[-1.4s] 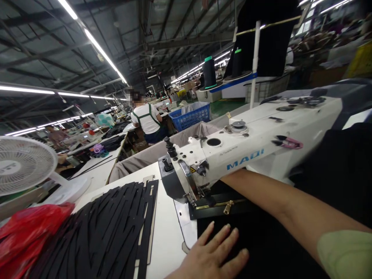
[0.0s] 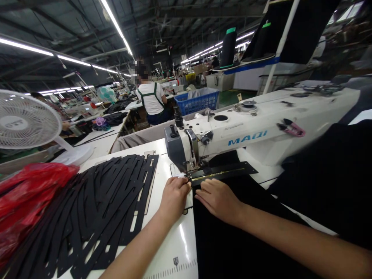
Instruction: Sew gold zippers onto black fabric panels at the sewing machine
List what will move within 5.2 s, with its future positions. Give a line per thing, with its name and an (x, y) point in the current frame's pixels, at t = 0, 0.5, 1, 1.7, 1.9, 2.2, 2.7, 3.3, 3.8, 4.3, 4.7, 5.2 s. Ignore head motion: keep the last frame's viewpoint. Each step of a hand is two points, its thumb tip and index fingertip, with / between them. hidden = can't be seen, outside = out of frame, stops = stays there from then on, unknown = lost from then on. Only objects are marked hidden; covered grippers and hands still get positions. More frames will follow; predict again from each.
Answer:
black fabric panel with gold zipper: (241, 221) (241, 224) (236, 217) (218, 199) (215, 207) (219, 225) (220, 220) (238, 179) (237, 210) (247, 217) (247, 214) (243, 212)
left hand: (189, 187)/(192, 187) (192, 185)/(193, 185) (192, 182)/(191, 184) (198, 216)/(206, 209) (209, 221)/(214, 205) (220, 216)/(219, 208) (221, 216)/(223, 209) (200, 194)/(200, 198) (191, 208)/(200, 195) (194, 199)/(200, 194) (195, 202)/(200, 195) (192, 200)/(198, 189)
right hand: (199, 192)/(199, 193) (201, 182)/(196, 182) (200, 180)/(195, 180) (236, 218)/(227, 203) unknown

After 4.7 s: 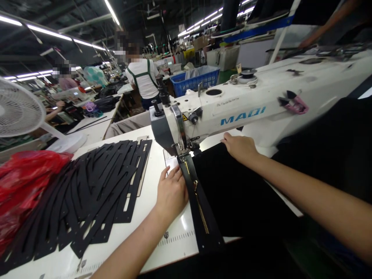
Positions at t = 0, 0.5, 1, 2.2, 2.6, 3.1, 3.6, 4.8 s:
black fabric panel with gold zipper: (235, 194) (230, 192) (225, 188) (228, 178) (223, 167) (220, 162) (223, 161) (211, 158)
left hand: (185, 184)/(190, 179) (183, 183)/(188, 172) (184, 182)/(191, 173) (185, 194)/(194, 187) (182, 179)/(188, 173) (181, 188)/(189, 179) (181, 192)/(190, 177) (176, 180)/(180, 180)
right hand: (223, 141)/(227, 140) (193, 182)/(184, 171) (193, 180)/(184, 172) (207, 211)/(194, 204) (198, 188)/(188, 186) (193, 172)/(192, 174) (188, 158)/(192, 162) (226, 150)/(234, 148)

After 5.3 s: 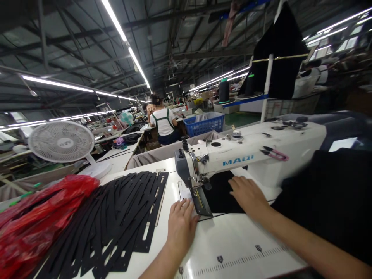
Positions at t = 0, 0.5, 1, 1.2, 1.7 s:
black fabric panel with gold zipper: (220, 194) (225, 187) (222, 183) (224, 184) (225, 184)
left hand: (193, 213)/(198, 206) (196, 206)/(201, 204) (195, 200)/(198, 198) stops
right hand: (230, 192)/(226, 186) (209, 205)/(201, 200) (205, 200)/(198, 196) stops

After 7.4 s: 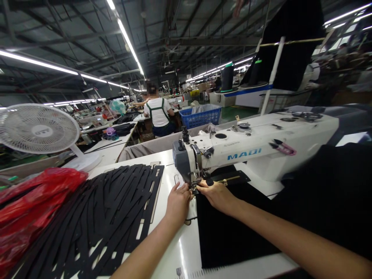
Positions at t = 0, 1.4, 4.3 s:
black fabric panel with gold zipper: (235, 217) (251, 245) hidden
left hand: (191, 194)/(193, 198) (215, 244)/(209, 225) unknown
right hand: (203, 191)/(197, 192) (217, 276)/(222, 222) unknown

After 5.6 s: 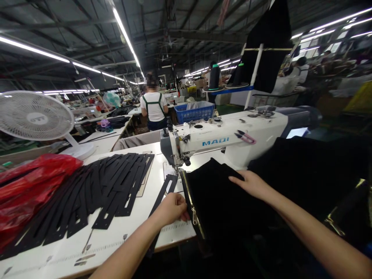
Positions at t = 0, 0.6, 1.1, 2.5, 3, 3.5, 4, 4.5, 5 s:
black fabric panel with gold zipper: (224, 200) (225, 200) (227, 203) (220, 201) (215, 200) (220, 204) (220, 207) (220, 207) (219, 202)
black slotted zipper facing strip: (162, 201) (162, 201) (162, 201) (160, 217) (166, 218) (170, 231) (170, 215) (188, 218) (187, 217)
left hand: (185, 206)/(187, 211) (201, 235)/(190, 187) (199, 228)/(188, 184) outside/(161, 222) (146, 248)/(165, 230) (166, 231)/(173, 213) (160, 191)/(167, 183) (176, 195)/(183, 188) (175, 192)/(182, 186)
right hand: (230, 177)/(231, 180) (220, 163)/(220, 166) (220, 161)/(221, 164) (207, 213)/(199, 222) (184, 195)/(179, 183) (192, 190)/(187, 180) (190, 194)/(184, 183) (191, 195)/(183, 184) (189, 193)/(180, 181)

